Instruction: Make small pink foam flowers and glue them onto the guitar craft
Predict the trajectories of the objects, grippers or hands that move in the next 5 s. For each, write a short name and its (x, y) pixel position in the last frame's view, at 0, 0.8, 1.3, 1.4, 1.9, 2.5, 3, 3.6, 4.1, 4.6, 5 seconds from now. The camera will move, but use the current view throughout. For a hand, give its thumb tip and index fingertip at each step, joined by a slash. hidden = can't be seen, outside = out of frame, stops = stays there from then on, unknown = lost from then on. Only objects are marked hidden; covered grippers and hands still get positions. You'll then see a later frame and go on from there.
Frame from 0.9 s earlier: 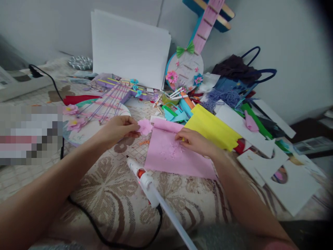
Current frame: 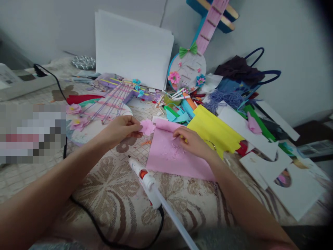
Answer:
small pink foam petal: (174, 138) (169, 128) (155, 120) (154, 121) (151, 120) (148, 121) hidden hidden hidden hidden hidden
right hand: (181, 139)/(174, 139) (169, 129)/(171, 129) (156, 120)/(159, 121) (156, 120)/(159, 121) (154, 117)/(156, 118) (151, 121)/(151, 121) (151, 121)/(152, 121) (153, 120)/(154, 120) (153, 121)/(153, 120) (152, 122)/(154, 116) (150, 124)/(153, 116)

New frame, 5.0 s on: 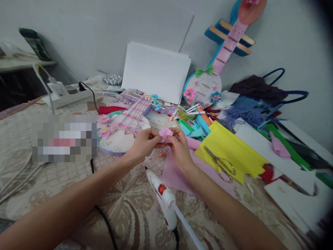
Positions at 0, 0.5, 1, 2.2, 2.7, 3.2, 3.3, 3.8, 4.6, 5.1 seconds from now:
pink foam flower: (166, 135) (166, 135) (164, 138) (160, 132) (160, 131) (161, 134) (161, 135) (162, 135) (162, 136) (157, 127)
white hot glue gun: (164, 195) (164, 195) (164, 195) (164, 195) (162, 192) (191, 153) (189, 152) (187, 153) (187, 154) (165, 183)
left hand: (163, 137)/(159, 137) (163, 138)/(160, 138) (162, 140)/(159, 140) (158, 134)/(154, 136) (158, 134)/(154, 135) (159, 136)/(155, 137) (160, 136)/(155, 137) (160, 138)/(156, 139) (160, 137)/(156, 138) (156, 129)/(152, 130)

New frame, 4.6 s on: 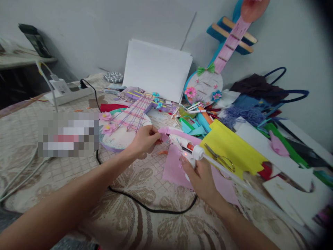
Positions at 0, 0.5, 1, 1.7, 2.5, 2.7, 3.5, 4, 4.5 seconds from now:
pink foam flower: (164, 133) (159, 124) (160, 125) (161, 126) (162, 127) (162, 127) (163, 130) stops
white hot glue gun: (189, 151) (167, 178) (163, 182) stops
small pink foam petal: hidden hidden (192, 163) (192, 162) (196, 163) (196, 159) (172, 134) (173, 133) (166, 127)
left hand: (162, 134)/(158, 135) (158, 126)/(154, 127) (158, 127)/(155, 128) (159, 128)/(156, 129) (159, 129)/(156, 129) (160, 129)/(156, 130) stops
right hand: (182, 158)/(184, 163) (162, 197)/(165, 185) (204, 166)/(200, 168) (195, 164)/(193, 163) (200, 169)/(200, 169) (197, 161)/(199, 160) (177, 134)/(172, 133) (177, 133)/(175, 129) (169, 127)/(169, 128)

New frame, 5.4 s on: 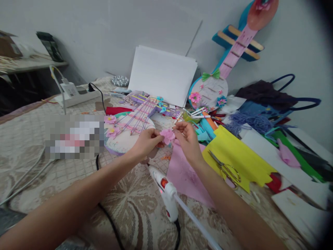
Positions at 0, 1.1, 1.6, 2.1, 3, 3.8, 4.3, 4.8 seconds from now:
right hand: (175, 132)/(176, 127) (170, 138)/(169, 130) (183, 128)/(179, 128) (176, 133)/(176, 131) (176, 141)/(173, 142) (178, 145)/(178, 143) (182, 143)/(181, 146) (186, 142)/(181, 145)

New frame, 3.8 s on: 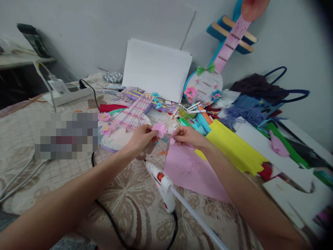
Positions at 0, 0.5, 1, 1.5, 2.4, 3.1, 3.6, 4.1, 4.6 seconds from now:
pink foam flower: (159, 129) (160, 131) (161, 131) (163, 134) (161, 147) stops
left hand: (159, 132)/(156, 132) (160, 133)/(156, 133) (161, 134)/(157, 134) (163, 136)/(160, 136) (159, 136)/(157, 137) (171, 134)/(169, 134) (163, 139)/(160, 140) (145, 205)/(146, 198) (176, 223)/(178, 198)
right hand: (174, 140)/(174, 138) (177, 138)/(176, 141) (181, 137)/(177, 140) (169, 135)/(170, 129) (204, 120)/(203, 121) (209, 117)/(205, 120) (204, 140)/(202, 137) (190, 142)/(186, 141) (177, 155)/(171, 153)

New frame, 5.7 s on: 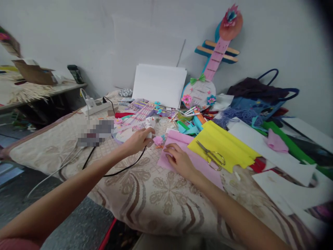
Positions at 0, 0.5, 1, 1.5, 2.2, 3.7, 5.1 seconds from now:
white hot glue gun: (150, 124) (153, 122) (159, 128) (159, 129) (161, 131) stops
left hand: (150, 139)/(155, 135) (154, 136)/(158, 132) (158, 140)/(163, 136) (156, 142)/(163, 136) (169, 153)/(170, 146) (177, 163)/(178, 161) (169, 162)/(171, 158)
right hand: (168, 156)/(162, 153) (158, 152)/(156, 147) (173, 167)/(165, 162) (178, 163)/(172, 157) (186, 152)/(181, 150) (194, 152)/(195, 154) (207, 169)/(206, 167)

